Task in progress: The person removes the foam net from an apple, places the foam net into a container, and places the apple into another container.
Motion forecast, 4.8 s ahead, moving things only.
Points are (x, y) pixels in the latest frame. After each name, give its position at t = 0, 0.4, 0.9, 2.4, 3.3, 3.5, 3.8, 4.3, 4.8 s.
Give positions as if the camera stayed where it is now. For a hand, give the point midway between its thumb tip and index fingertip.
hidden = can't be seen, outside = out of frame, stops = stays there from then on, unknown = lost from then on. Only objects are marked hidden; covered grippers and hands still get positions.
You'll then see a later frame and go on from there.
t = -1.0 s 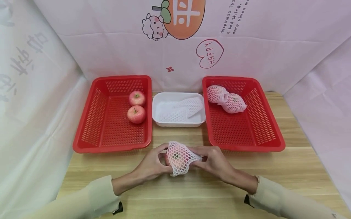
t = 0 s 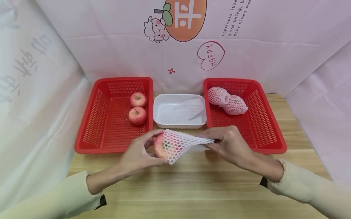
red apple: (166, 146) (152, 131) (129, 118) (136, 134) stops
white foam net: (182, 144) (185, 126) (187, 97) (178, 103) stops
left hand: (171, 146) (157, 129) (133, 116) (141, 135) (136, 122) (136, 112) (142, 106) (159, 117) (167, 125)
right hand: (202, 141) (203, 122) (199, 94) (185, 98) (199, 90) (206, 88) (219, 89) (223, 91) (219, 95)

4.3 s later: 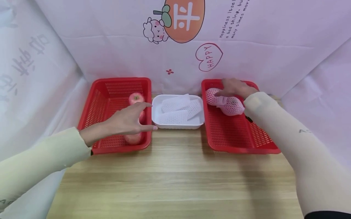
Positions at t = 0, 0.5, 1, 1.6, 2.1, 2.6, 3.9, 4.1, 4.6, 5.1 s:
red apple: (216, 97) (215, 96) (215, 96) (215, 93) (216, 91) (207, 101) (181, 160) (181, 161) stops
white foam net: (216, 97) (215, 97) (214, 96) (215, 93) (215, 91) (207, 101) (180, 160) (181, 161) (181, 161) (184, 161)
left hand: (157, 117) (165, 125) (172, 134) (171, 135) (168, 134) (173, 144) (168, 157) (168, 157) (169, 156) (173, 159)
right hand: (221, 92) (217, 96) (214, 97) (215, 93) (218, 92) (210, 102) (184, 161) (184, 162) (183, 163) (192, 161)

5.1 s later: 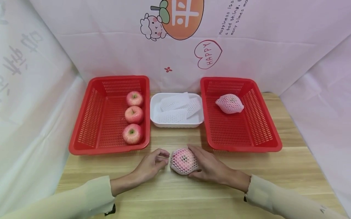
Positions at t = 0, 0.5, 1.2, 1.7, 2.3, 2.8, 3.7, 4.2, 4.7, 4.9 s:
red apple: (183, 161) (184, 161) (183, 162) (178, 162) (176, 162) (174, 160) (170, 159) (167, 159) (163, 158) (162, 158)
white foam net: (184, 161) (185, 161) (185, 162) (183, 162) (182, 162) (181, 160) (182, 160) (184, 159) (189, 156) (192, 151)
left hand: (172, 158) (176, 158) (181, 161) (179, 161) (179, 161) (177, 159) (173, 159) (173, 159) (170, 158) (168, 158)
right hand: (191, 160) (192, 160) (191, 161) (189, 161) (190, 161) (191, 160) (195, 161) (199, 161) (204, 159) (207, 154)

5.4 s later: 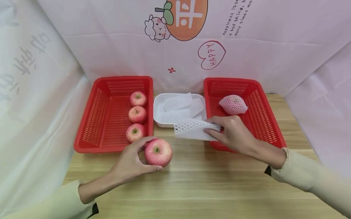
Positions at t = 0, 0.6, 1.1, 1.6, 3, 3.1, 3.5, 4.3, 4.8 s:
red apple: (159, 153) (141, 127) (119, 96) (115, 93) (121, 103) stops
white foam net: (195, 129) (182, 110) (178, 108) stops
left hand: (164, 153) (147, 124) (124, 94) (120, 92) (126, 103) (125, 102) (120, 94) (132, 94) (139, 99)
right hand: (207, 129) (191, 106) (183, 102) (182, 103) (189, 100) (190, 99) (197, 90) (234, 92) (235, 103)

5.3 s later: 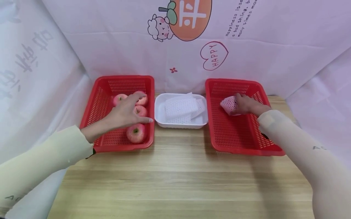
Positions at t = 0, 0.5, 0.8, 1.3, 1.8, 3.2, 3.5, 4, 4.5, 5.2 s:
red apple: (234, 105) (234, 106) (235, 106) (232, 105) (214, 118) (187, 162) stops
white foam net: (233, 105) (232, 107) (233, 106) (230, 105) (214, 118) (185, 162) (185, 162) (185, 162) (187, 162) (189, 162)
left hand: (152, 108) (164, 122) (170, 129) (170, 135) (173, 141) (172, 161) (172, 161) (173, 165) (178, 163) (186, 162)
right hand: (235, 105) (236, 106) (237, 106) (234, 105) (216, 119) (188, 162) (188, 161) (191, 161) stops

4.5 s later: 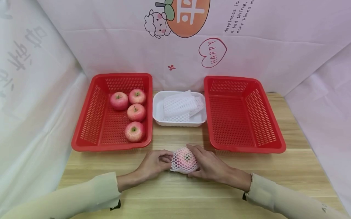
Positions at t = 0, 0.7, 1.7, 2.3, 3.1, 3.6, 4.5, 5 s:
red apple: (186, 160) (187, 159) (182, 159) (178, 157) (170, 155) (157, 151) (110, 115) (115, 120)
white foam net: (185, 161) (186, 160) (184, 160) (183, 157) (187, 153) (197, 128) (177, 91) (177, 103)
left hand: (177, 161) (184, 161) (181, 158) (178, 156) (174, 154) (160, 150) (114, 112) (118, 119)
right hand: (191, 160) (191, 160) (194, 159) (195, 157) (202, 155) (208, 129) (185, 85) (178, 94)

